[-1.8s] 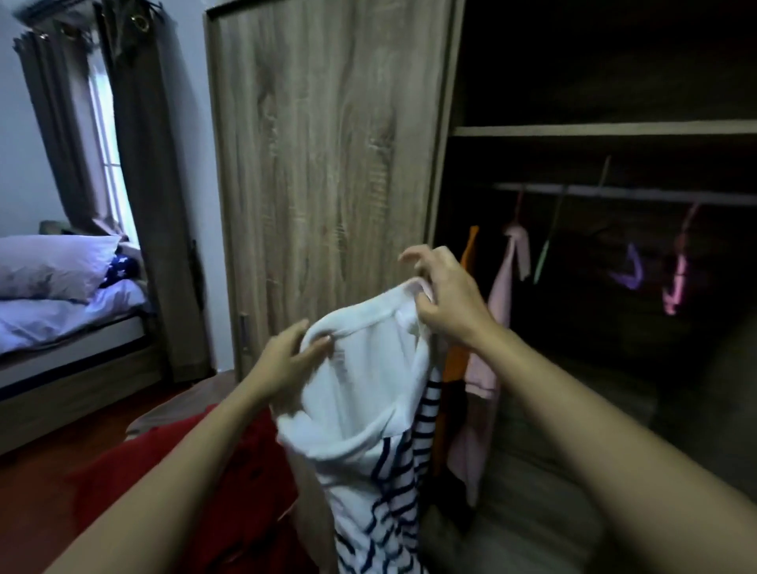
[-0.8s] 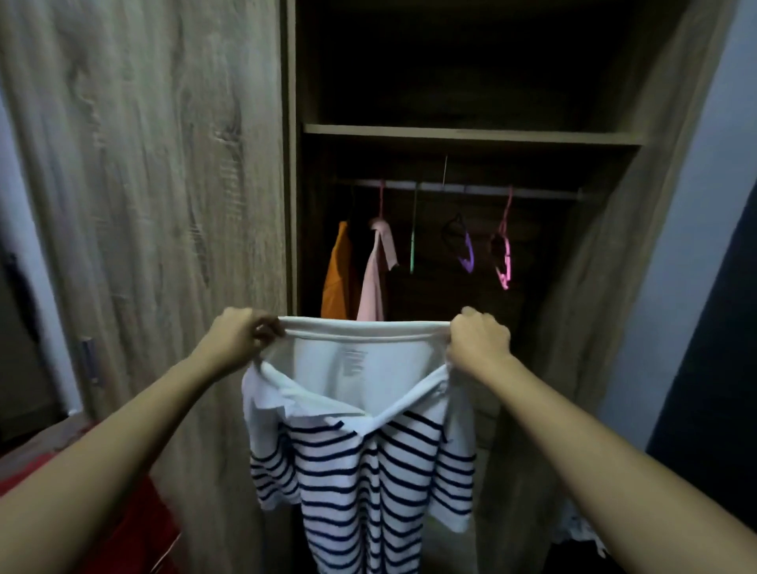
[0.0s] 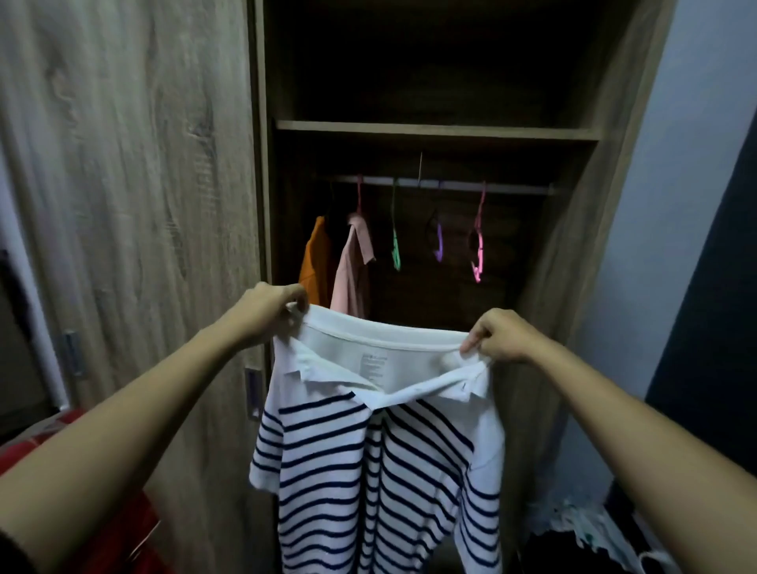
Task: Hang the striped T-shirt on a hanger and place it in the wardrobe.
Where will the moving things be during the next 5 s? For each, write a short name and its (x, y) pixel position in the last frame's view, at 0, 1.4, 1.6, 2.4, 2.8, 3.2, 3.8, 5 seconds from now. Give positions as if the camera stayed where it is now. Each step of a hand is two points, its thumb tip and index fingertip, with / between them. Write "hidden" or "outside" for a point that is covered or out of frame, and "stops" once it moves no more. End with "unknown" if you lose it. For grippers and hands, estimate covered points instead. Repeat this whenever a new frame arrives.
white and navy striped shirt: (376, 462) (436, 354) (434, 346) (429, 365) (419, 380) (405, 386) (417, 380) (397, 389)
green plastic hanger: (395, 240) (407, 240) (415, 243) (387, 265) (336, 284) (349, 320) (357, 281) (422, 282)
left hand: (296, 316)/(305, 308) (397, 218)/(377, 232) (413, 212)/(401, 224) (385, 242)/(389, 239) (325, 253)/(330, 254) (339, 293)/(343, 303) (348, 310)/(344, 296) (355, 287)/(349, 275)
right hand: (493, 347)/(462, 354) (460, 275)/(442, 269) (465, 281)/(448, 273) (457, 289)/(435, 278) (457, 300)/(441, 279) (412, 300)/(384, 278) (380, 250)/(401, 249) (444, 265)/(455, 269)

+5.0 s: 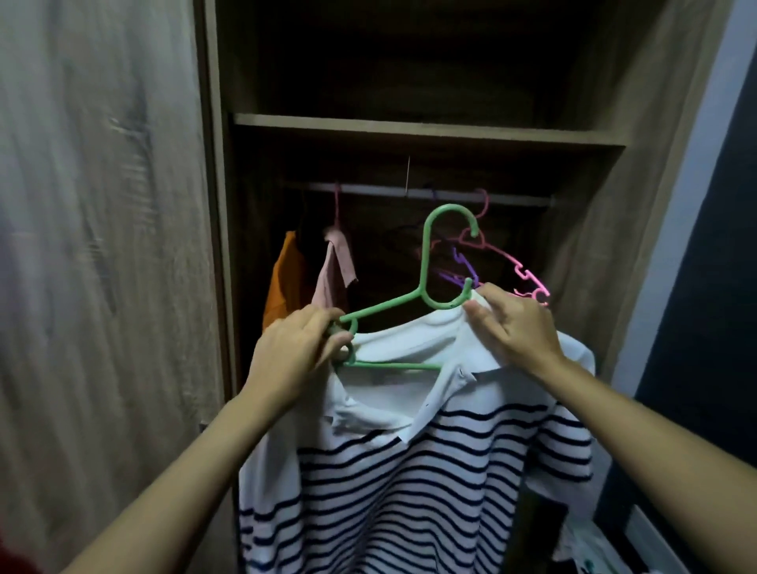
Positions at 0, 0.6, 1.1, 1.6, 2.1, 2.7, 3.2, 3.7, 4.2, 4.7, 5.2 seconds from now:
white and navy striped shirt: (414, 473) (419, 496) (401, 486) (379, 469) (378, 474) (393, 485) (367, 476) (405, 452) (387, 349) (379, 344) (387, 349)
green plastic hanger: (426, 314) (410, 325) (401, 318) (385, 296) (382, 300) (395, 306) (408, 291) (403, 271) (379, 217) stops
left hand: (350, 332)/(338, 312) (360, 327)/(365, 330) (330, 323)/(325, 329) (307, 299)/(312, 300) (288, 294)/(302, 293) (310, 334)/(305, 331) (347, 321)/(327, 310) (346, 283)/(334, 267) (324, 271)/(312, 241) (332, 270)/(328, 235) (344, 277)/(327, 246)
right hand: (468, 302)/(473, 303) (462, 309)/(465, 308) (502, 325)/(498, 336) (474, 302)/(469, 302) (474, 309)/(462, 314) (474, 306)/(492, 309) (369, 281)/(363, 302) (374, 303)/(386, 297) (381, 250)/(377, 246) (374, 249)/(368, 248) (377, 237)/(386, 223)

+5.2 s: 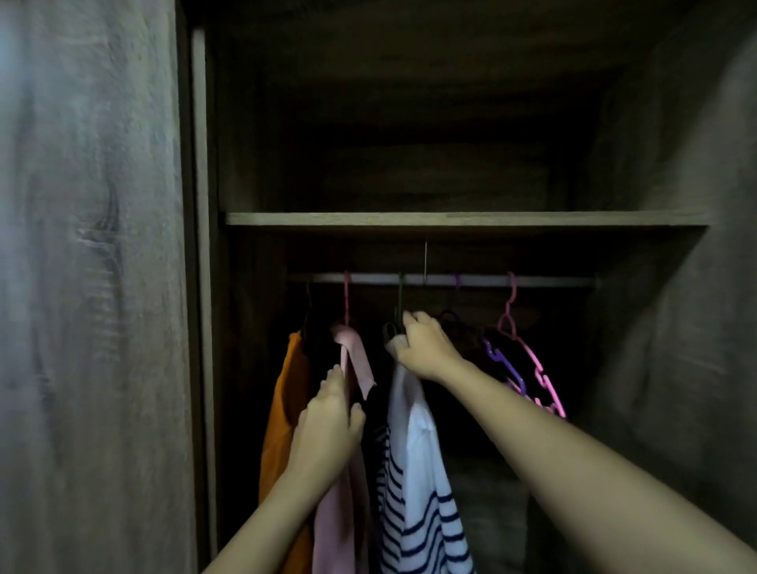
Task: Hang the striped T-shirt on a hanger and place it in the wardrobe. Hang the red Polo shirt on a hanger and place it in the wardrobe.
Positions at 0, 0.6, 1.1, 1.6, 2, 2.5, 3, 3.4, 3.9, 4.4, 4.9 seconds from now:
white and navy striped shirt: (416, 479) outside stops
left hand: (360, 400)/(337, 358) outside outside outside outside outside outside unknown
right hand: (398, 339)/(407, 319) outside outside outside outside outside outside outside outside outside outside

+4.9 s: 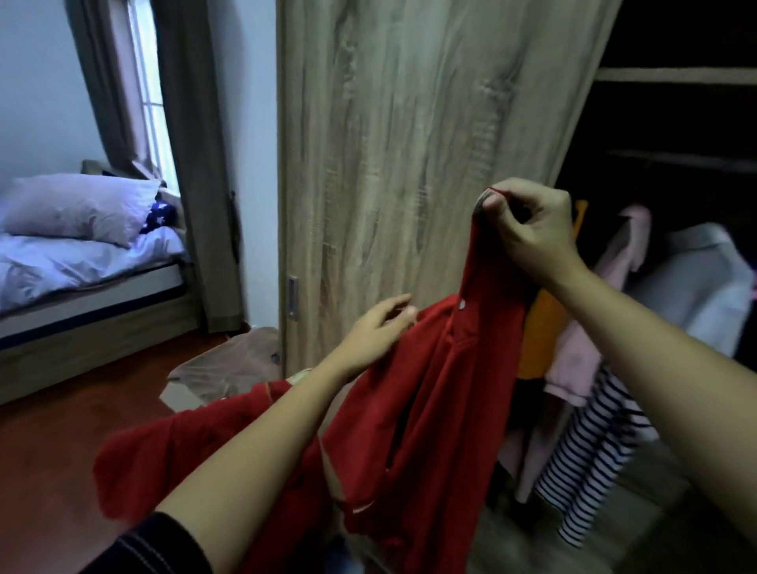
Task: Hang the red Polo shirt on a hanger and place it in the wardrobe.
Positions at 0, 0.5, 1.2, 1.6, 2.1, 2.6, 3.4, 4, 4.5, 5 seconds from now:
red polo shirt with white trim and gold logo: (438, 420) (598, 502) outside outside outside (646, 529) outside outside outside outside
left hand: (418, 326)/(422, 306) (532, 322)/(511, 331) (598, 446)/(576, 437) outside/(738, 392) (712, 328)/(713, 320) (566, 295)/(560, 287) (666, 347)/(685, 341) (720, 317)/(700, 321) outside outside
right hand: (488, 186)/(473, 203) (672, 338)/(653, 340) outside outside (676, 507)/(712, 484) outside outside outside outside outside

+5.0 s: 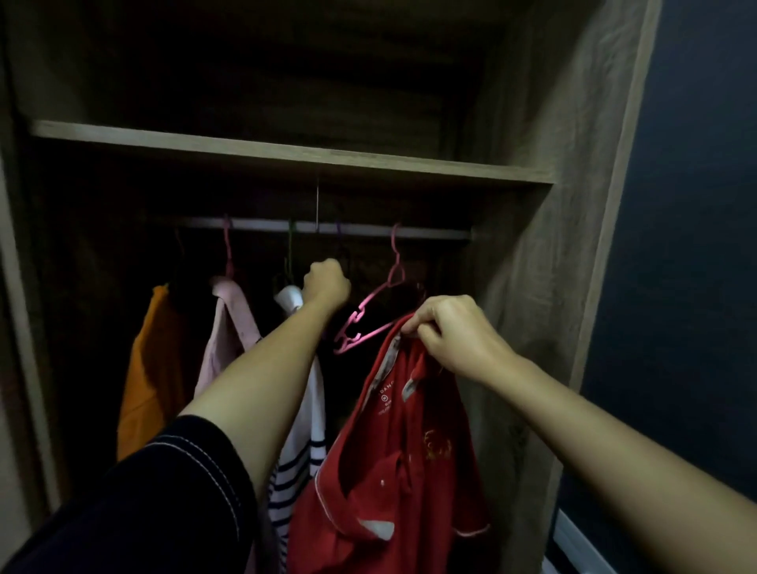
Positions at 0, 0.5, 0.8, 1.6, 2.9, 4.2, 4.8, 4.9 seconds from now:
red polo shirt with white trim and gold logo: (396, 473) (394, 561) outside outside outside outside outside outside
purple plastic hanger: (341, 254) (300, 312) (225, 413) outside outside outside outside outside
left hand: (336, 280)/(329, 278) (290, 296)/(273, 298) (161, 423)/(172, 401) outside outside outside outside outside
right hand: (423, 324)/(401, 329) (410, 377)/(387, 376) (413, 442)/(390, 429) outside/(290, 566) (382, 505)/(422, 506) (503, 497)/(466, 455) (473, 532)/(441, 462) (462, 509)/(436, 469)

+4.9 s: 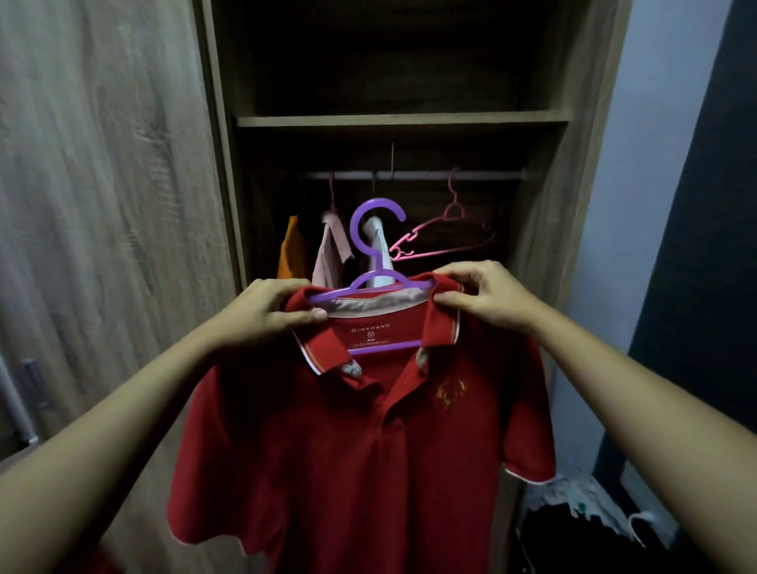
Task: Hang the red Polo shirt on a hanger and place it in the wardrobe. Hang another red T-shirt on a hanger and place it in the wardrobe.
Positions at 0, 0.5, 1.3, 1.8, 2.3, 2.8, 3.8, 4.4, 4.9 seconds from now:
red polo shirt with white trim and gold logo: (373, 444) (377, 410) (371, 342) (418, 304) (426, 301) (431, 310) (426, 301) (426, 301) hidden
purple plastic hanger: (378, 293) (399, 290) (392, 254) (412, 202) (412, 174) (407, 189) (413, 193) hidden hidden
bright pink plastic hanger: (445, 234) (445, 234) (445, 230) (470, 226) (474, 219) (478, 227) (486, 241) hidden hidden
left hand: (331, 315)/(326, 306) (367, 313)/(366, 308) (385, 295)/(381, 295) (424, 227)/(419, 233) (429, 198)/(427, 206) (429, 222)/(413, 225) (392, 340)/(370, 321) (74, 541)/(29, 530) outside
right hand: (432, 301)/(420, 280) (433, 279)/(430, 254) (438, 228)/(446, 227) (468, 239)/(465, 235) (476, 237)/(471, 230) (480, 242)/(473, 229) (428, 338)/(436, 312) (172, 476)/(197, 440) outside/(12, 502)

